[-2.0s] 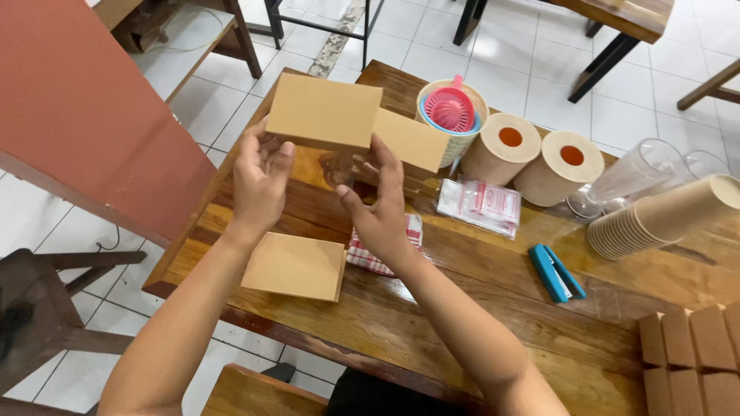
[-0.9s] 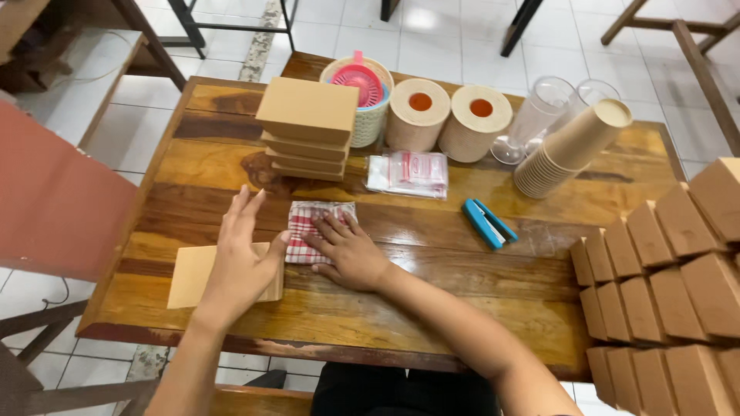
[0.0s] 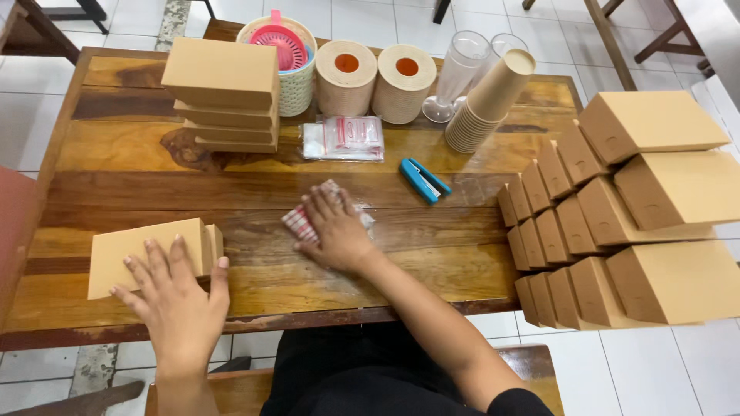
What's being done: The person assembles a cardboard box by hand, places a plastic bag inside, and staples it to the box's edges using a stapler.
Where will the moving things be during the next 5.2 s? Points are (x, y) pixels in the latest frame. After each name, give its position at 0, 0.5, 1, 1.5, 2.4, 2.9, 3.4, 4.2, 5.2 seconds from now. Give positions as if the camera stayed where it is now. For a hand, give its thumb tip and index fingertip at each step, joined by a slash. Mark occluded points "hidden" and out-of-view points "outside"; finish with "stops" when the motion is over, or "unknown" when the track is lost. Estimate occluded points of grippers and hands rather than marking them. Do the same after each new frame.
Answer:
kraft cardboard box with hinged lid: (146, 254) (146, 254) (146, 254) (146, 254) (146, 254) (146, 254) (146, 254) (179, 266) (353, 185)
red and white checked cloth: (324, 217) (462, 271) (465, 222) (422, 156) (427, 152) stops
blue stapler: (424, 180) (424, 180) (395, 188) (393, 192) (410, 195) stops
left hand: (220, 258)/(174, 235) (440, 231)/(435, 189) (412, 221)/(412, 200) (407, 223)/(410, 206) (75, 91)/(122, 93) (150, 76)/(206, 92) (99, 122)/(101, 130) (54, 293)/(96, 243) (313, 188)/(318, 149)
right hand: (290, 244)/(302, 196) (432, 276)/(456, 250) (441, 221)/(462, 200) (400, 156)/(415, 135) (343, 126)/(339, 107) (265, 68)/(239, 73) (288, 151)/(285, 134) (249, 294)/(236, 225) (382, 196)/(393, 157)

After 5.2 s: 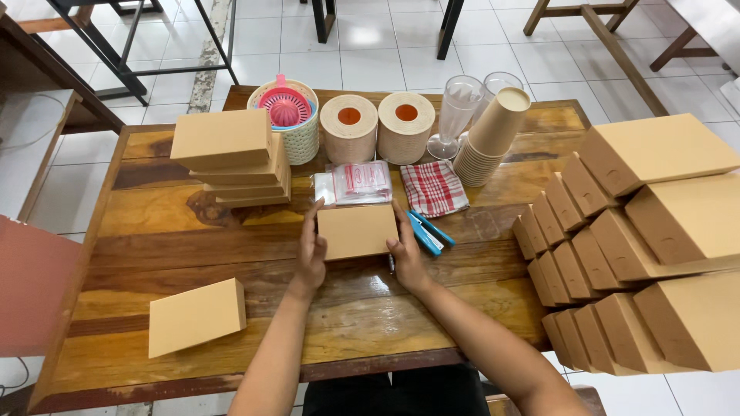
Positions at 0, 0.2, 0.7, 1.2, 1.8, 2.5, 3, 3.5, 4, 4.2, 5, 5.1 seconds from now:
kraft cardboard box with hinged lid: (357, 231) (358, 230) (345, 226) (362, 233) (368, 238) (372, 239) (377, 232) (356, 229) (368, 231) (382, 238) (396, 236) (398, 236)
blue stapler: (429, 232) (429, 232) (418, 230) (456, 249) (452, 253) stops
left hand: (317, 238)/(322, 200) (359, 267)/(322, 196) (338, 249)/(318, 196) (358, 267)/(338, 209) (360, 257)/(347, 212) (363, 261)/(343, 206) (402, 311)/(402, 258) (340, 230)/(331, 197) (357, 255)/(332, 199) (362, 272)/(343, 200) (367, 281)/(350, 213) (361, 271)/(352, 212)
right hand: (386, 239)/(395, 199) (373, 249)/(391, 200) (405, 240)/(411, 214) (446, 252)/(449, 230) (380, 265)/(391, 218) (393, 249)/(393, 230) (390, 278)/(388, 209) (360, 274)/(368, 226) (390, 246)/(402, 209) (411, 236)/(419, 205) (464, 213)/(449, 190) (463, 209)/(447, 194)

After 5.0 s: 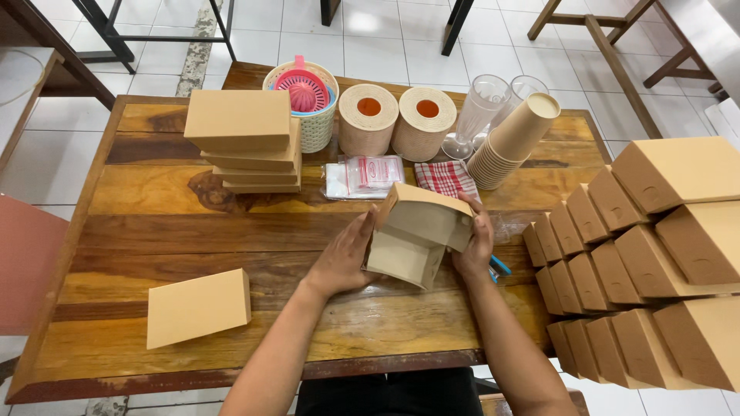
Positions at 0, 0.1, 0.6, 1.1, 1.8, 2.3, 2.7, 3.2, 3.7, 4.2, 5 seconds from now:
kraft cardboard box with hinged lid: (416, 236) (418, 236) (418, 236) (416, 237) (417, 255) (391, 271) (382, 260) (384, 269) (394, 281) stops
red-printed pack of plastic bags: (375, 173) (375, 173) (375, 173) (375, 173) (375, 173) (375, 173) (375, 173) (375, 173) (381, 180) (431, 165) (381, 220)
left hand: (382, 278)/(375, 209) (377, 268)/(377, 208) (375, 243)/(387, 216) (379, 239)/(389, 220) (360, 307)/(363, 200) (360, 219)/(372, 202) (340, 205)/(353, 205) (349, 214)/(356, 221) (344, 208)/(367, 219) (362, 198)/(357, 172) (358, 202)/(371, 203)
right hand: (486, 218)/(470, 193) (483, 213)/(467, 196) (475, 212)/(459, 204) (465, 213)/(446, 213) (465, 211)/(449, 210) (435, 221)/(417, 212) (447, 211)/(432, 221) (400, 189)/(401, 176) (392, 192)/(394, 188) (435, 187)/(439, 189) (414, 232)/(411, 220)

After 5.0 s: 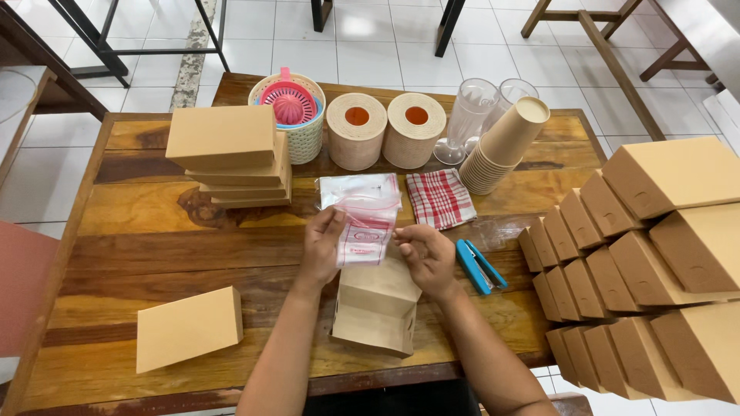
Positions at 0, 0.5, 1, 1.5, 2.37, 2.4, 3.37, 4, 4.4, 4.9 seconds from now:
red-printed pack of plastic bags: (367, 231) (370, 251) (381, 221) (372, 223) (379, 232) (379, 232) (374, 224) (374, 224) (375, 224) (357, 214)
left hand: (343, 214)/(357, 215) (365, 231)/(377, 218) (348, 228)/(358, 207) (341, 205)/(350, 202) (373, 236)/(371, 210) (374, 237)/(372, 209) (369, 224)/(368, 207) (369, 229)/(368, 212) (367, 224)/(364, 203) (345, 215)/(341, 200)
right hand: (400, 243)/(398, 230) (390, 239)/(400, 235) (411, 224)/(424, 233) (414, 244)/(401, 235) (391, 240)/(410, 228) (390, 241)/(409, 228) (399, 227)/(415, 220) (396, 226)/(409, 225) (403, 228)/(414, 229) (416, 212)/(424, 203)

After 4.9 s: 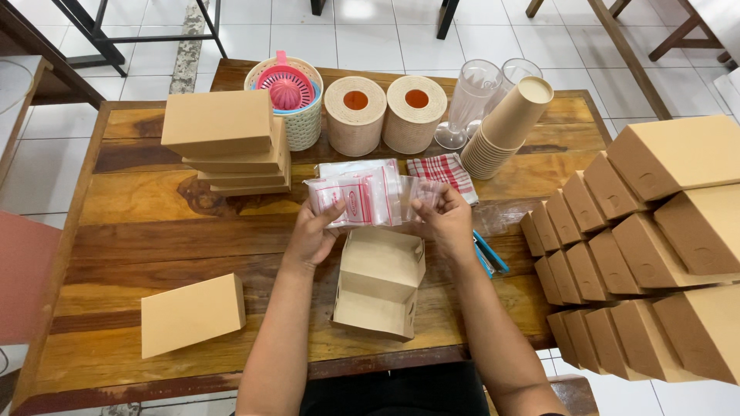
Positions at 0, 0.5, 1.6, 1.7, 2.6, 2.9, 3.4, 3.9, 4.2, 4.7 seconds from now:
red-printed pack of plastic bags: (356, 200) (354, 202) (373, 209) (375, 213) (378, 216) (380, 219) (383, 216) (377, 213) stops
left hand: (344, 201)/(340, 186) (346, 203)/(342, 185) (369, 213)/(371, 202) (378, 221)/(376, 207) (378, 225)/(371, 220) (380, 234)/(372, 224) (380, 230)/(373, 220) (378, 226)/(376, 220) (375, 222)/(370, 218) (378, 221)/(369, 219)
right hand: (416, 198)/(425, 188) (427, 199)/(429, 182) (394, 219)/(410, 216) (397, 222)/(407, 218) (392, 219)/(405, 216) (392, 224)/(406, 218) (392, 219)/(406, 212) (394, 215)/(411, 209) (401, 213)/(414, 211) (400, 215)/(409, 214)

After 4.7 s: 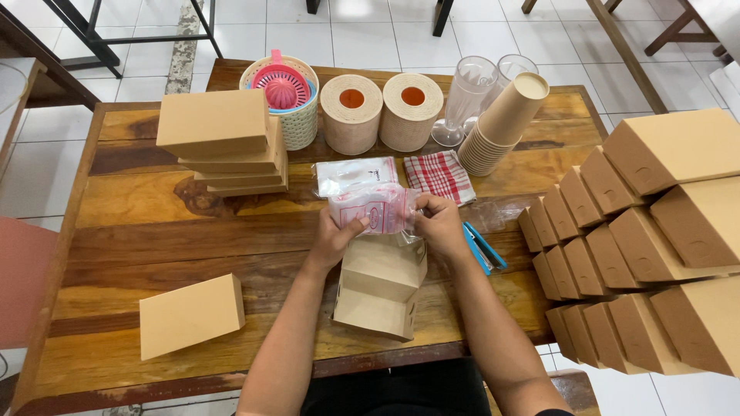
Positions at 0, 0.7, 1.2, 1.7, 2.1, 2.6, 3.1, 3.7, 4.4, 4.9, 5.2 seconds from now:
red-printed pack of plastic bags: (371, 208) (365, 203) (334, 175) (366, 196) (363, 197) (376, 211) (383, 203) (325, 198) (322, 201) (317, 202) (317, 202)
small clear zip bag: hidden hidden (420, 186) (418, 201) (421, 201) (422, 196) (432, 192) (429, 195) (404, 200) (390, 214) (388, 214)
left hand: (375, 218)/(366, 217) (372, 211)/(367, 192) (316, 190)/(337, 179) (357, 203)/(355, 178) (361, 200)/(359, 182) (367, 207)/(367, 189) (372, 209)/(365, 185) (316, 193)/(301, 179) (355, 201)/(344, 175) (376, 220)/(375, 207) (373, 217)/(372, 202)
right hand: (397, 212)/(406, 211) (405, 203)/(406, 209) (435, 183)/(442, 167) (426, 194)/(410, 189) (426, 187)/(421, 190) (410, 196)/(407, 199) (420, 193)/(427, 191) (444, 181)/(436, 172) (410, 196)/(408, 195) (392, 216)/(400, 189) (404, 206)/(410, 186)

